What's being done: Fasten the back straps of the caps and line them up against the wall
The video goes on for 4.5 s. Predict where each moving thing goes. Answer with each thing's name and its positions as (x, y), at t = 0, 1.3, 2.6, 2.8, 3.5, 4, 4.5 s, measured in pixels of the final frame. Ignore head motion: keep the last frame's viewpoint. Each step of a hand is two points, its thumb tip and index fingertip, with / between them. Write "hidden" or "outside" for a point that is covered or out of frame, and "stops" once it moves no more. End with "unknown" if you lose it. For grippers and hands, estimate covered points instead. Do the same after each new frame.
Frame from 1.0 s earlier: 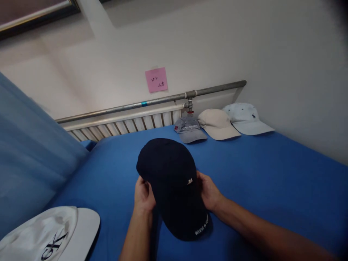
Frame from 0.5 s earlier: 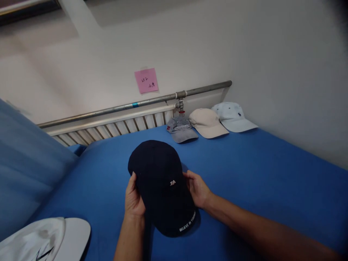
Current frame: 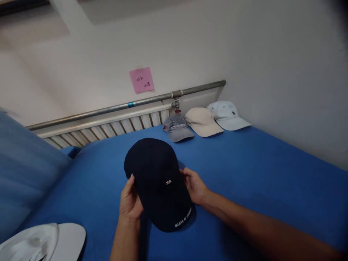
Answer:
dark navy cap: (158, 183) (156, 184) (153, 131) (152, 128) (154, 132) stops
left hand: (137, 176)/(136, 167) (130, 172)/(133, 165) (145, 165)/(152, 166) (150, 162)/(158, 166) (151, 160)/(158, 165) (150, 161)/(156, 166) (127, 188)/(128, 191)
right hand: (178, 171)/(178, 172) (181, 161)/(177, 165) (161, 139)/(165, 138) (159, 135)/(164, 135) (163, 142)/(166, 138) (167, 158)/(167, 155) (165, 174)/(165, 172)

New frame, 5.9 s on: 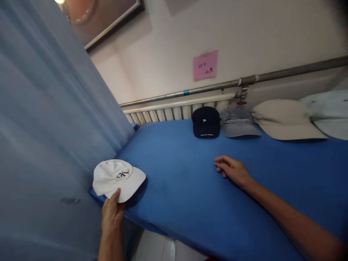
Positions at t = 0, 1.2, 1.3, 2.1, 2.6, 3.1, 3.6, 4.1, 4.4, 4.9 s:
white cap with black CK logo: (119, 179) (226, 144) (227, 149) (234, 160) (236, 163) (233, 168) (234, 170) (240, 159) (222, 148) (221, 158)
left hand: (121, 188)/(117, 185) (200, 144)/(201, 143) (198, 144)/(195, 140) (206, 150)/(206, 135) (216, 151)/(220, 143) (227, 154)/(227, 149) (207, 147)/(214, 144) (214, 156)/(215, 139) (203, 150)/(203, 144) (201, 150)/(203, 151)
right hand: (215, 163)/(215, 162) (250, 145)/(247, 141) (252, 146)/(245, 139) (253, 152)/(239, 142) (247, 152)/(230, 147) (239, 156)/(220, 153) (241, 155)/(222, 152) (257, 147)/(242, 144) (255, 140)/(241, 148) (246, 151)/(241, 145)

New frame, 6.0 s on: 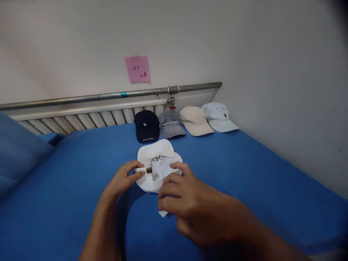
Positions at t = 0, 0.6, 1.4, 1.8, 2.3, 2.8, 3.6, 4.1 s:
left hand: (144, 172)/(145, 172) (144, 171)/(148, 169) (147, 168)/(147, 166) (148, 167)/(149, 167) (148, 166)/(149, 167) (150, 166)/(150, 168) (154, 166)/(153, 170) (155, 166)/(153, 170)
right hand: (177, 211)/(162, 216) (167, 186)/(161, 190) (160, 165)/(162, 166) (160, 166)/(161, 167) (161, 166)/(162, 167) (160, 169)/(160, 169) stops

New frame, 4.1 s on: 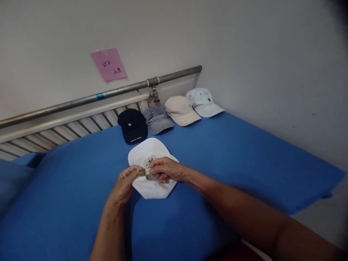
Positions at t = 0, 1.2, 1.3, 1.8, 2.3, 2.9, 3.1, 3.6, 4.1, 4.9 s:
left hand: (143, 169)/(143, 172) (144, 174)/(143, 173) (144, 173)/(144, 173) (146, 172)/(144, 176) (145, 173)/(144, 175) (146, 176)/(145, 178) (147, 176)/(144, 179) (147, 175)/(145, 179) (146, 185)/(147, 182) (148, 177)/(145, 183)
right hand: (150, 171)/(150, 170) (150, 173)/(150, 172) (150, 173)/(150, 171) (149, 172)/(149, 172) (151, 172)/(149, 168) (153, 176)/(150, 169) (154, 174)/(150, 169) (152, 174)/(150, 170) (150, 180)/(151, 181) (148, 177)/(152, 181)

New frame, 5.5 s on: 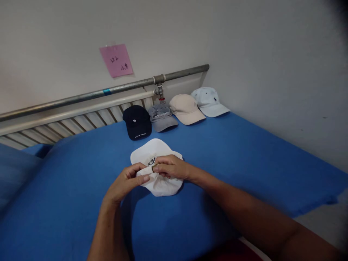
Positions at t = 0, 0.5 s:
left hand: (150, 176)/(150, 175) (146, 170)/(148, 173)
right hand: (154, 169)/(159, 173) (162, 155)/(164, 156)

